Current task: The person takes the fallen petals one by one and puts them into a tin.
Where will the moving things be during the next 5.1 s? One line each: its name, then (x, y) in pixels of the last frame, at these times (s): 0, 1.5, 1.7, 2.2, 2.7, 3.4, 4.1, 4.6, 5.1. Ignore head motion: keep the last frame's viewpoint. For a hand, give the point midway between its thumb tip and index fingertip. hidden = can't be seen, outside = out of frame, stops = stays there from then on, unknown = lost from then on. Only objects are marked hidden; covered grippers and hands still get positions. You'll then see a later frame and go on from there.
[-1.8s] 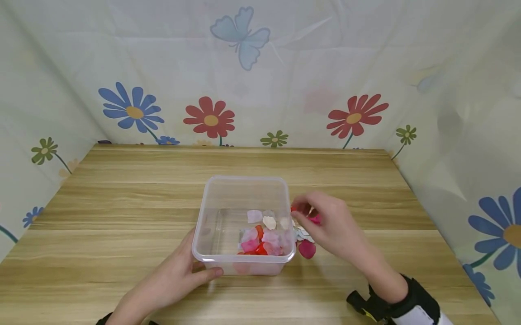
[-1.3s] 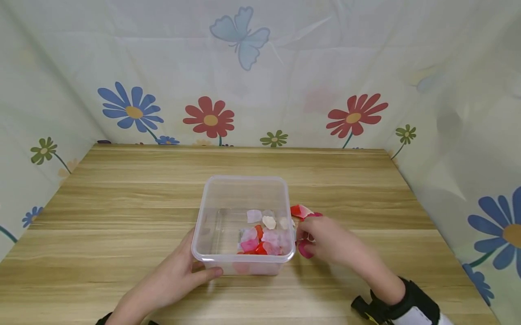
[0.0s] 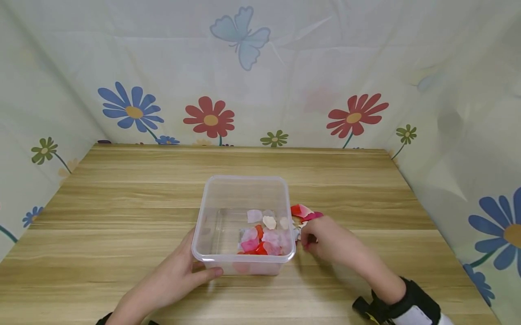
magenta petal: (310, 246) (284, 216) (276, 221) stops
right hand: (310, 243) (287, 217) (282, 222) (283, 219) (306, 199) (315, 220) (307, 228) (308, 226) (310, 218)

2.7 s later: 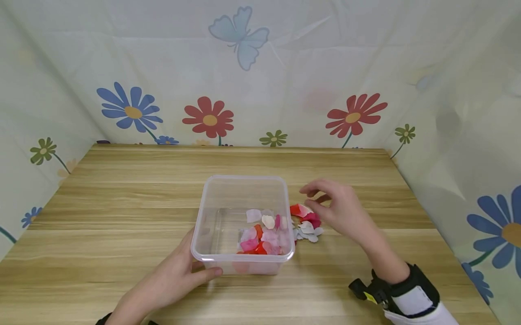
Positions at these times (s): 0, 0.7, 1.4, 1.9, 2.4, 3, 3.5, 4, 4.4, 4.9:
white petal: (307, 227) (307, 227) (307, 227) (305, 227) (307, 219) (299, 202) (283, 204) (280, 215) (271, 234) (271, 234)
right hand: (305, 199) (314, 220) (306, 227) (308, 226) (310, 218) (306, 204) (292, 207) (283, 217) (291, 209) (304, 216)

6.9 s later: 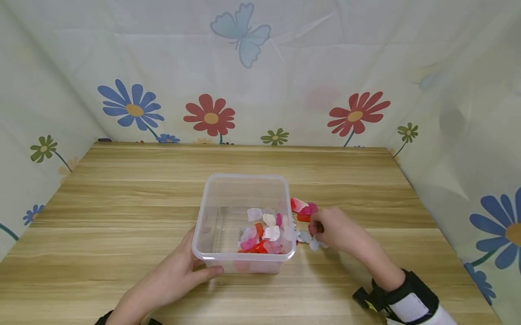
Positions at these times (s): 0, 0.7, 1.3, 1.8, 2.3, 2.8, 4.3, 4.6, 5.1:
pale blue lobed petal: (315, 242) (310, 224) (304, 207) (292, 213) (281, 220) (273, 239) stops
magenta petal: (318, 227) (318, 227) (318, 227) (318, 227) (318, 227) (318, 227) (314, 227) (314, 225) (308, 213)
right hand: (318, 232) (316, 218) (313, 204) (301, 208) (287, 218) (296, 205) (314, 229) (315, 229) (307, 218)

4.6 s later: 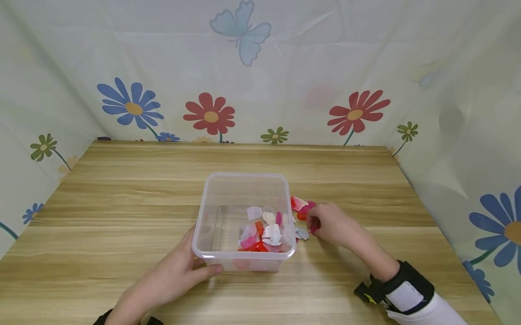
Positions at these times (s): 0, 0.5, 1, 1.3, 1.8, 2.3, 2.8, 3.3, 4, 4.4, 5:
magenta petal: (314, 224) (308, 212) (300, 203) (294, 202) (280, 214) (272, 222) hidden hidden hidden hidden hidden
right hand: (314, 227) (307, 217) (302, 205) (297, 205) (282, 215) (277, 220) (297, 197) (302, 195) (292, 201) stops

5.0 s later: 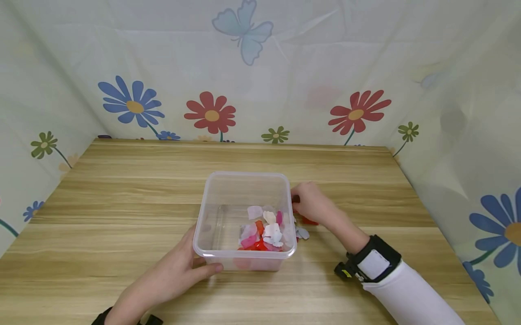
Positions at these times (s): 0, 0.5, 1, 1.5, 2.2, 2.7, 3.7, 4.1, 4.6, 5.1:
red petal: (296, 200) (298, 192) (300, 181) (276, 190) (272, 213) stops
pink and cream petal: (299, 206) (299, 206) (299, 206) (299, 206) (299, 206) (299, 206) (298, 208) (297, 210) (299, 198) (303, 189)
right hand: (290, 204) (295, 195) (299, 182) (279, 193) (270, 203) (288, 180) (296, 208) (297, 211) (299, 203) (303, 193)

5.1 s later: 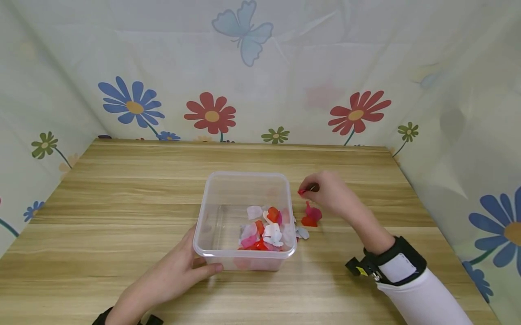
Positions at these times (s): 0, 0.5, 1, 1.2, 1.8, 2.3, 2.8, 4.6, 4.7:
pink and cream petal: (304, 190) (304, 184) (288, 186) (282, 190) (267, 204) (256, 213) stops
right hand: (303, 194) (304, 187) (290, 189) (284, 194) (271, 209) (281, 196) (297, 185) (306, 200) (306, 199)

